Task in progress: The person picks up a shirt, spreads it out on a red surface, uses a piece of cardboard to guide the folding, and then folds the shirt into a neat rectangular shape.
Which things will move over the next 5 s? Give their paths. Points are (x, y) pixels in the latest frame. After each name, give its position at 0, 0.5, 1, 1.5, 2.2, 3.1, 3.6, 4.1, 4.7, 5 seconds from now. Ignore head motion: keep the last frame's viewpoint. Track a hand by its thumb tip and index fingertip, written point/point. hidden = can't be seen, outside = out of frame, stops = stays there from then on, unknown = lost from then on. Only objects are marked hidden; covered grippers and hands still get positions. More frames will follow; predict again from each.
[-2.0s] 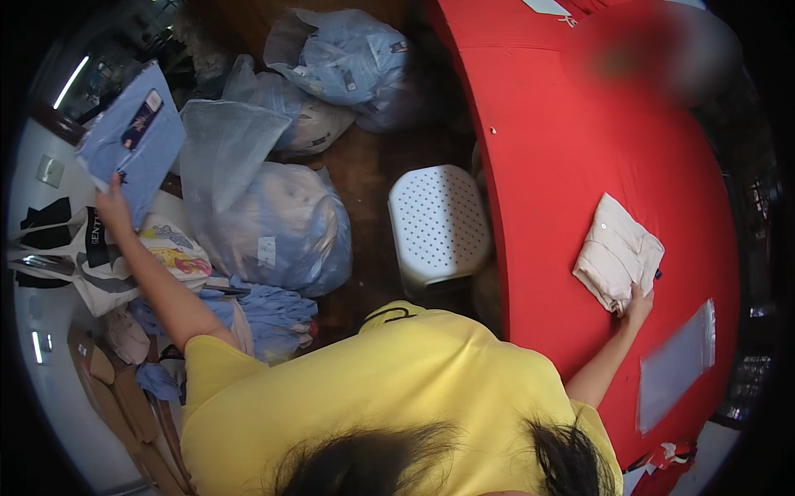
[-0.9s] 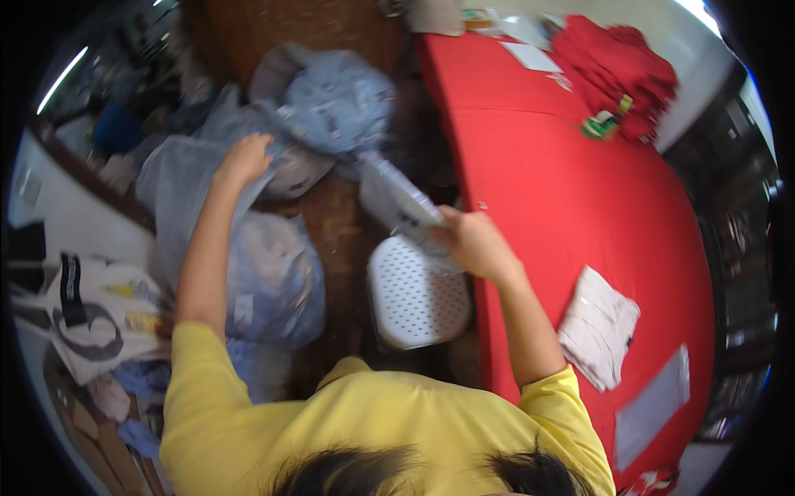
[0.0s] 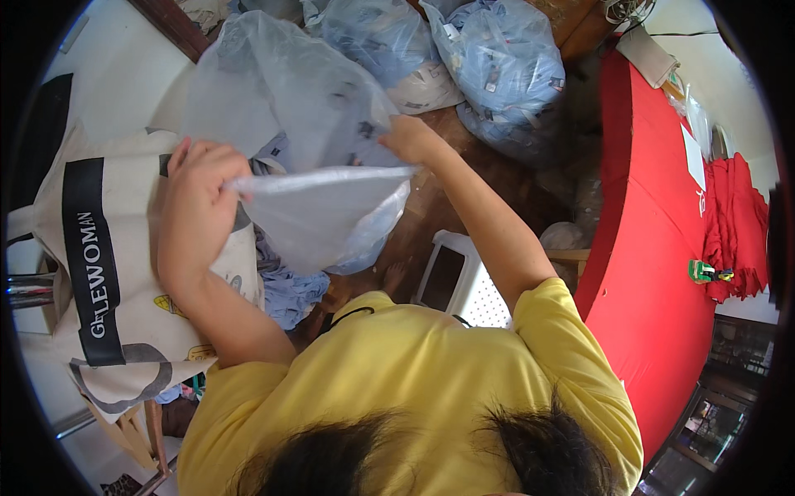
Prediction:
cream button-up shirt: (603, 420) (603, 420) (603, 420) (603, 420) (603, 420) (598, 433) (595, 421) (594, 435) (588, 435) (586, 432)
blue shirt in clear packaging: (348, 136) (321, 158) hidden hidden hidden hidden hidden hidden hidden hidden
large translucent plastic sack: (304, 161) (294, 174) (311, 181) (339, 221) (317, 184) (342, 185) (390, 235) stops
left hand: (230, 184)/(234, 185) (193, 209)/(191, 209) (182, 239)/(191, 217) (303, 360)/(326, 133) (213, 74)/(204, 68) (248, 62)/(229, 58) (594, 366)/(607, 354) (605, 412)/(620, 405) stops
right hand: (375, 140)/(380, 128) (357, 172)/(361, 147) (330, 136)/(326, 132) (324, 149)/(300, 134) (554, 249)/(554, 226) (576, 417)/(595, 414) (582, 440)/(588, 446) (565, 470)/(568, 471) outside outside

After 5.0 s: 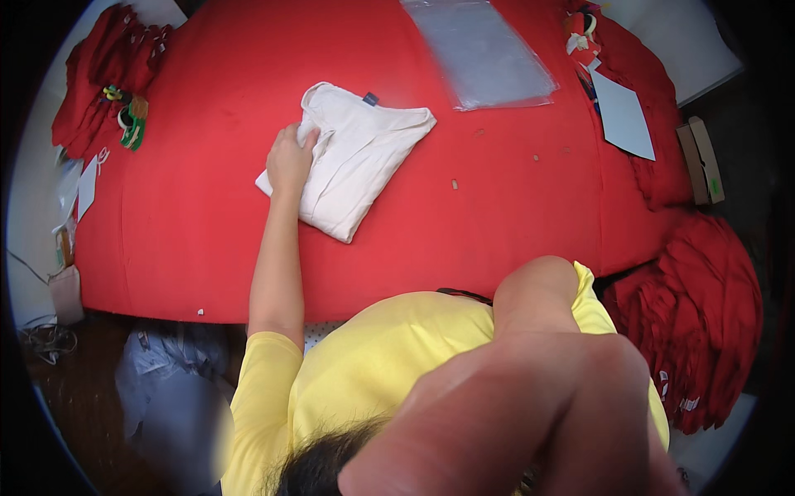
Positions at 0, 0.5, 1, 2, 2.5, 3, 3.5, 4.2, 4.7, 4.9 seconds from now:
cream button-up shirt: (350, 155) (353, 168) (262, 169) (255, 169) (255, 181) (281, 217) (374, 227) (417, 233) (509, 462) (477, 480)
stack of clear plastic sleeves: (479, 52) (479, 52) (477, 40) (436, 29) (460, 36) stops
white cardboard sheet: (624, 117) (624, 117) (624, 117) (624, 117) (620, 115) (617, 142) stops
left hand: (315, 130)/(296, 126) (307, 153)/(299, 158) (235, 188)/(229, 173) (223, 198)/(219, 192) (243, 185)/(235, 177) (252, 221)/(249, 225) (338, 220)/(321, 195) (342, 172)/(335, 156) unknown
right hand: outside outside (449, 96)/(456, 76) (492, 49)/(515, 54) (608, 132)/(611, 121) (454, 162)/(454, 135) (418, 179)/(404, 173) (417, 137)/(409, 132) (688, 97)/outside (686, 129)/(679, 114)

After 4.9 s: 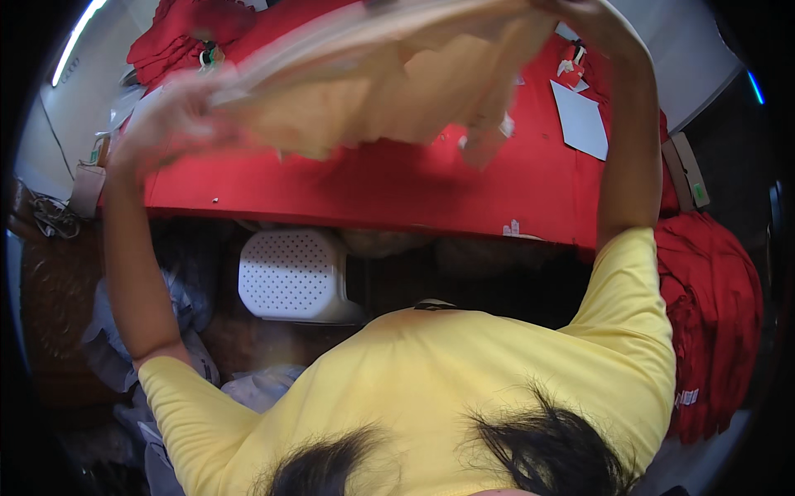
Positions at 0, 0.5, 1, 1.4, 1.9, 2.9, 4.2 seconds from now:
cream button-up shirt: (385, 81) (407, 188) (422, 169) (415, 167) (418, 161) stops
left hand: (243, 122)/(241, 101) (262, 77)/(263, 67) (374, 159)/(359, 135) (308, 125)/(293, 109) (380, 81)/(376, 81) (408, 111)/(408, 104) (412, 119)/(412, 111)
right hand: (527, 10)/(526, 9) (539, 78)/(538, 63) (470, 177)/(470, 152) (485, 124)/(486, 114) (461, 87)/(462, 87) (432, 117)/(424, 108) (425, 116)/(419, 111)

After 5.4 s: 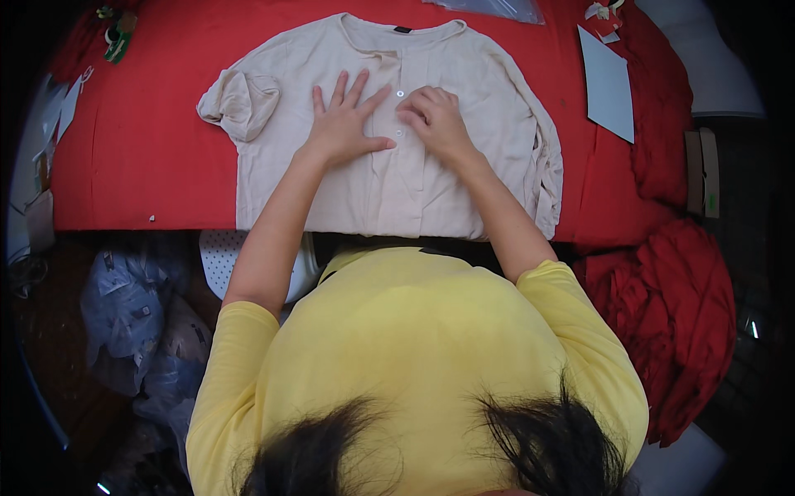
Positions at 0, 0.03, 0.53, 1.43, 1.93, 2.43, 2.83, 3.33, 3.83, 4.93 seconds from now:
right hand: (402, 122)/(403, 112) (402, 126)/(403, 114) (408, 128)/(406, 111) (413, 142)/(414, 123) (398, 147)/(399, 136) (381, 110)/(377, 104) (379, 117)/(376, 108) (389, 147)/(399, 97) (416, 112)/(401, 105) (455, 106)/(450, 97)

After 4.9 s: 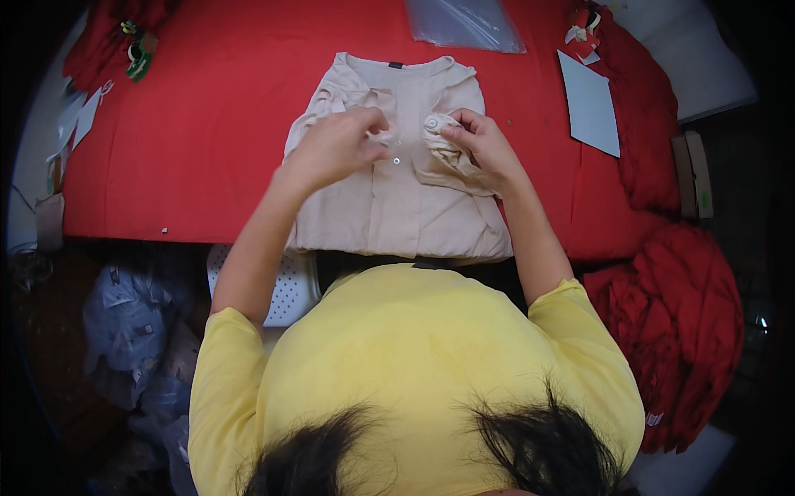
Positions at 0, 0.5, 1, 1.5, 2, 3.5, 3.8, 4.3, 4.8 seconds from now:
cream button-up shirt: (400, 159) (392, 158) (386, 160) (386, 157) (388, 162) (380, 169) (385, 171) (393, 172) (396, 170)
left hand: (382, 140)/(373, 124) (404, 142)/(395, 134) (381, 133)/(384, 129) (373, 130)/(386, 126) (382, 188)/(371, 163) (312, 42)/(313, 38) (335, 43)/(324, 18) (289, 62)/(307, 56) (371, 138)/(396, 131)
right hand: (442, 132)/(438, 125) (421, 110)/(416, 122) (414, 133)/(414, 118) (413, 160)/(414, 140) (476, 140)/(467, 130) (334, 46)/(319, 27) (327, 41)/(341, 42) (438, 99)/(431, 97) (433, 204)/(429, 199)

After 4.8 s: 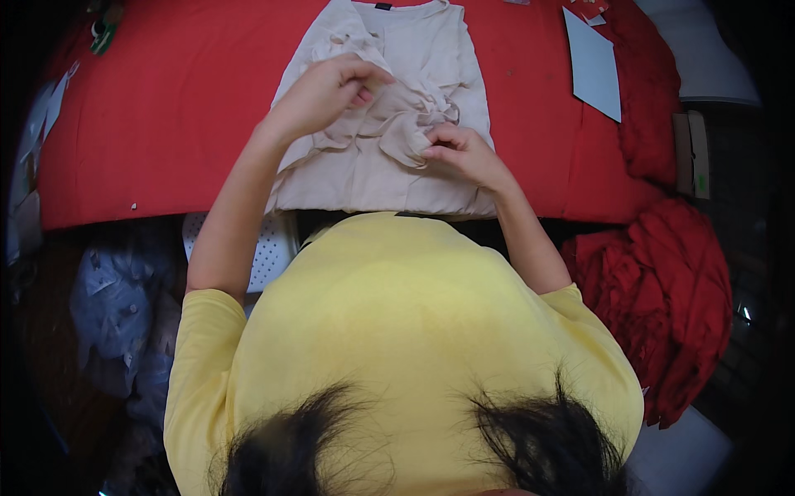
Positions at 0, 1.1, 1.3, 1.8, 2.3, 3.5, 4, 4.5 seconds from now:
cream button-up shirt: (385, 118) (387, 104) (384, 104) (380, 106) (385, 103) (379, 96) (375, 79) (375, 28)
left hand: (358, 82)/(387, 75) (328, 128)/(321, 116) (305, 136)/(299, 122) (286, 100)/(280, 98) (290, 103)/(282, 98) (312, 115)/(296, 104) (75, 110)/(93, 84) (320, 44)/(301, 12)
right hand: (426, 156)/(421, 150) (407, 154)/(400, 134) (397, 141)/(387, 124) (387, 115)/(393, 101) (367, 149)/(377, 96) (445, 118)/(460, 101) (645, 86)/(635, 71) (437, 32)/(464, 6)

